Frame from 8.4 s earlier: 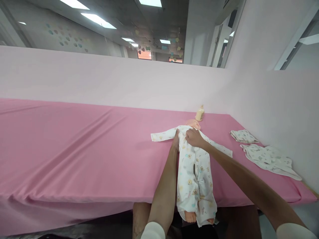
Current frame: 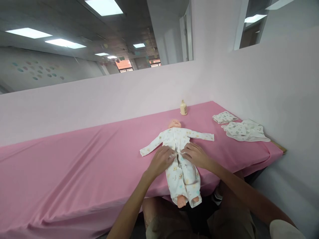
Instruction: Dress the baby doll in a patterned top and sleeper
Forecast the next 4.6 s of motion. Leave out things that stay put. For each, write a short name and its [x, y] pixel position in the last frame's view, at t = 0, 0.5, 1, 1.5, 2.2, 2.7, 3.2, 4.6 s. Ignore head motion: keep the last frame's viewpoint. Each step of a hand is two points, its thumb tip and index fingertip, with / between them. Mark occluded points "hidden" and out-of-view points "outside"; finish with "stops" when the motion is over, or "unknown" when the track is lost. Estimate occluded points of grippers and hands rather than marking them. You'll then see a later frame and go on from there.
left hand: [174, 155]/[173, 156] [164, 152]/[166, 147] [162, 164]/[165, 167] [172, 155]/[174, 159] [164, 136]/[166, 137] [168, 134]/[169, 136] [171, 131]/[172, 131] [168, 132]/[168, 131]
right hand: [184, 153]/[183, 155] [194, 149]/[192, 152] [194, 150]/[193, 152] [180, 155]/[178, 157] [176, 131]/[176, 131] unknown

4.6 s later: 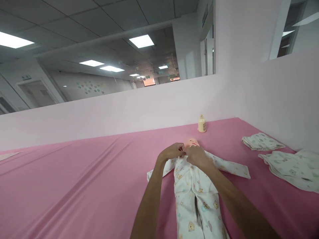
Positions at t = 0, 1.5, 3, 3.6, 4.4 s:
white patterned long-sleeved baby top: [190, 167] [192, 168] [192, 163] [193, 161] [195, 162]
left hand: [185, 154]/[184, 154] [184, 153]/[184, 154] [187, 167]/[191, 166] [159, 163]/[160, 158] [161, 163]/[160, 169]

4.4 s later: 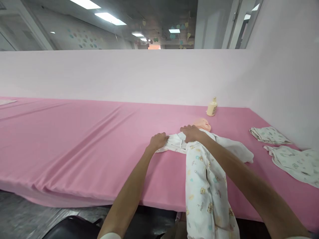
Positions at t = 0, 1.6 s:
right hand: [187, 141]/[182, 133] [170, 141]/[170, 137]

